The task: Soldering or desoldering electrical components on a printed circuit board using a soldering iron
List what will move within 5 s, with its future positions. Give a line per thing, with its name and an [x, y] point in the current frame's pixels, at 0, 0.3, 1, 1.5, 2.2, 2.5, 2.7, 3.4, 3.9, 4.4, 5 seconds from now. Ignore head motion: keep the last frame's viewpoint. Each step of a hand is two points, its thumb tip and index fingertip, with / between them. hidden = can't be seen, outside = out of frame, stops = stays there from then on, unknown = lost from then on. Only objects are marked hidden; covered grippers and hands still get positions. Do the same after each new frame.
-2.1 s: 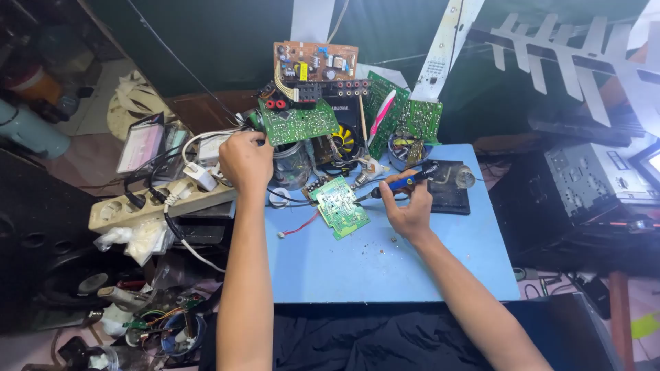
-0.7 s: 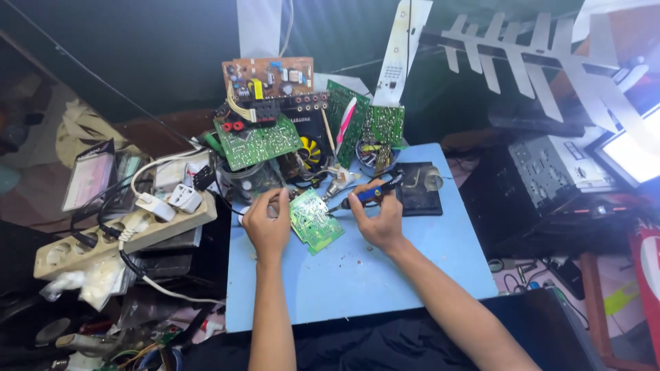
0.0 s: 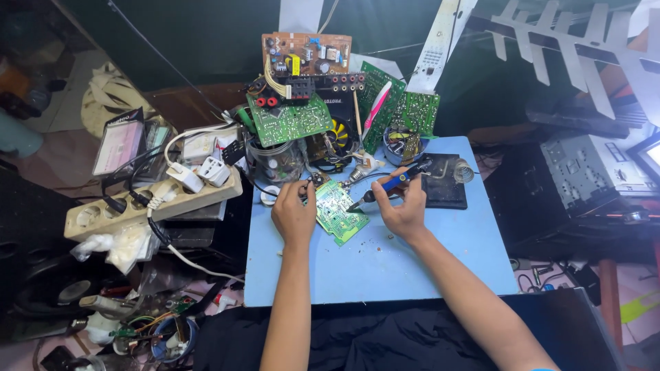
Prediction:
blue and black soldering iron: [389, 185] [394, 184] [407, 181] [399, 178] [409, 179] stops
left hand: [309, 185]/[307, 185] [309, 186]/[301, 187] [321, 187]/[318, 183] [302, 185]/[304, 185] [308, 199]/[300, 185] [309, 203]/[301, 184] [311, 203]/[303, 184] [313, 200]/[311, 192] [314, 203]/[311, 193] [315, 193]/[309, 190] [312, 191]/[311, 183]
right hand: [374, 184]/[391, 177] [379, 181]/[397, 175] [390, 178]/[407, 172] [383, 175]/[400, 169] [394, 173]/[411, 168] [395, 175]/[409, 170] [393, 176]/[408, 171] [397, 177]/[412, 171] [394, 180]/[409, 173] [395, 176]/[407, 171] [396, 175]/[401, 176]

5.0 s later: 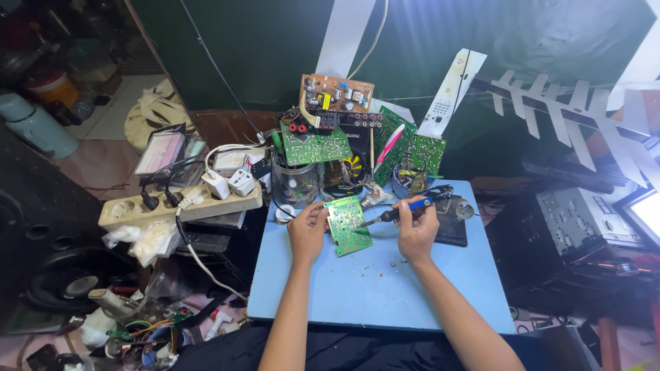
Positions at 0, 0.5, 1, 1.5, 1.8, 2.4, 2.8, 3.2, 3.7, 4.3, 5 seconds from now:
blue and black soldering iron: [411, 207] [412, 206] [416, 206] [408, 209] [405, 207] [399, 208] [399, 213] stops
right hand: [402, 201]/[406, 203] [401, 200]/[406, 202] [409, 199]/[411, 201] [401, 202]/[405, 203] [396, 200]/[402, 202] [392, 202]/[398, 203] [391, 208]/[398, 208] stops

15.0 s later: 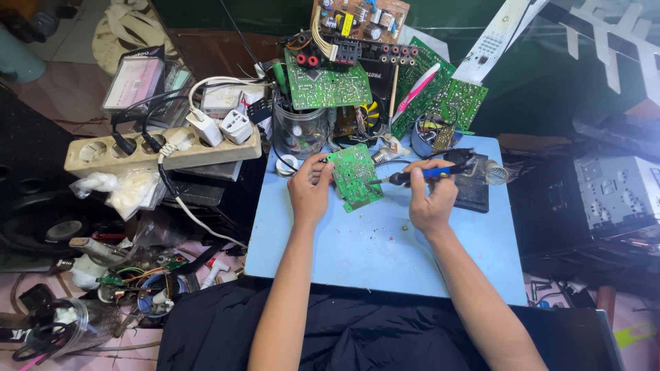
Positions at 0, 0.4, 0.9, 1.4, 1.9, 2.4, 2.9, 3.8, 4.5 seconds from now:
right hand: [417, 167]/[423, 167] [414, 168]/[421, 169] [419, 168]/[426, 169] [424, 168]/[431, 170] [413, 169]/[421, 173] [423, 169]/[430, 169] [417, 168]/[423, 170] [409, 170]/[419, 171] [402, 174]/[415, 172]

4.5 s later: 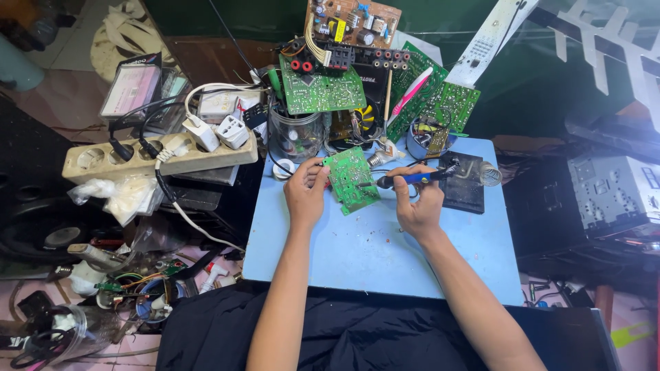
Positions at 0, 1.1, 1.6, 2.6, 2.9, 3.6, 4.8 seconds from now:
blue and black soldering iron: [410, 179] [415, 179] [412, 179] [417, 168] [415, 168] [421, 167] [421, 168]
right hand: [397, 177]/[409, 174] [402, 174]/[413, 175] [401, 174]/[410, 174] [401, 168]/[415, 162] [400, 168]/[412, 161] [408, 165]/[420, 159] [405, 165]/[417, 163]

